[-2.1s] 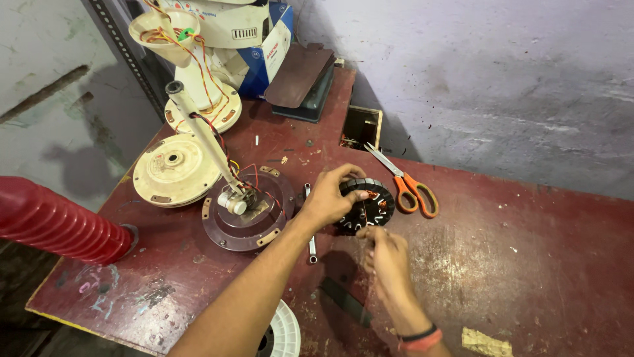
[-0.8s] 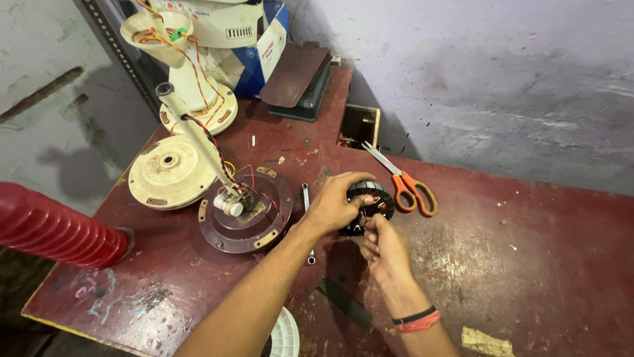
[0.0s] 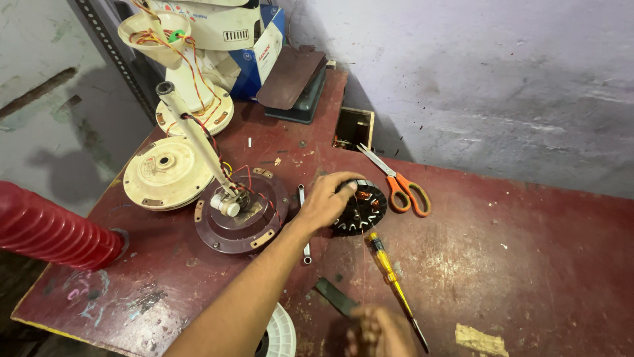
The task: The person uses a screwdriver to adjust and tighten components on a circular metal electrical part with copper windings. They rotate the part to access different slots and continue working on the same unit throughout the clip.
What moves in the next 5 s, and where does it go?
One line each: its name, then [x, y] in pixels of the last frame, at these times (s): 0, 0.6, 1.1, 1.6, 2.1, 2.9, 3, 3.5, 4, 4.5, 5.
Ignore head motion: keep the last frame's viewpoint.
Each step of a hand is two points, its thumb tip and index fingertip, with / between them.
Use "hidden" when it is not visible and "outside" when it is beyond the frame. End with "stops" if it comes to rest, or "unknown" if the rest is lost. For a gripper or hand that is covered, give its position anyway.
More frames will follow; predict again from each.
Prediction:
thin copper wire: [364, 263] hidden hidden hidden [337, 288] hidden hidden hidden [354, 265] [353, 271] [358, 236]
left hand: [354, 185]/[361, 179] [350, 184]/[357, 182] [351, 184]/[357, 184] [350, 186]/[357, 186] [350, 190]/[357, 188] [351, 185]/[348, 177] [349, 186]/[350, 178] stops
right hand: [365, 299]/[358, 307] [369, 203]/[362, 204] [366, 195]/[362, 202] [367, 187]/[363, 195] [409, 170]/[399, 173] [374, 240]/[357, 240] [372, 216]/[353, 219] [353, 203]/[351, 203] [369, 329]/[364, 333] [370, 221]/[351, 220] [371, 273]/[375, 278]

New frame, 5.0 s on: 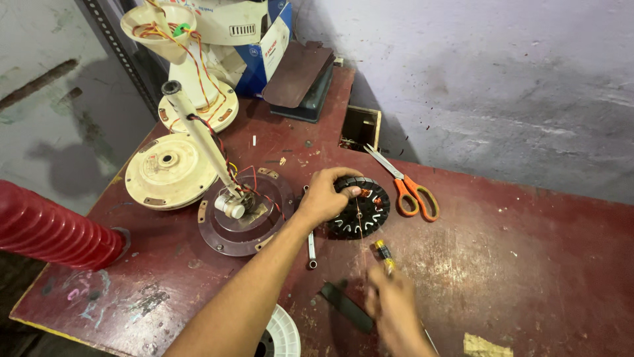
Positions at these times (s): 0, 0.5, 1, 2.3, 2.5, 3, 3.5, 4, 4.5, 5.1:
thin copper wire: [362, 236] hidden hidden hidden hidden hidden [360, 238] [363, 260] [356, 272] [362, 263]
left hand: [358, 191]/[359, 176] [348, 184]/[356, 174] [347, 182]/[355, 171] [361, 195]/[362, 179] [361, 196]/[358, 183] [360, 193]/[356, 182] [359, 193]/[355, 182] [360, 194]/[357, 183] [360, 189]/[361, 172] [363, 194]/[361, 178]
right hand: [374, 274]/[379, 279] [380, 304]/[365, 306] [361, 206]/[356, 205] [420, 224]/[404, 234] [374, 294]/[361, 298] [370, 198]/[357, 202] [375, 257]/[366, 261] [377, 289]/[373, 290] [361, 202]/[352, 206] [381, 298]/[371, 302]

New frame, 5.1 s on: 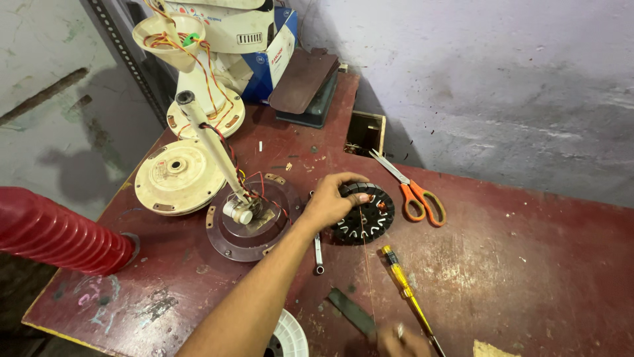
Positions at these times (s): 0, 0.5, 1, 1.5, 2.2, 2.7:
thin copper wire: [368, 268] hidden hidden hidden [380, 277] [380, 287]
left hand: [368, 199]/[366, 183] [363, 190]/[366, 183] [352, 181]/[360, 182] [354, 182]/[362, 180] [352, 184]/[365, 182] [366, 196]/[362, 183]
right hand: [387, 303]/[377, 308] [382, 308]/[374, 311] [355, 219]/[350, 218] [368, 189]/[361, 190] [394, 218]/[385, 216] [403, 208]/[394, 207]

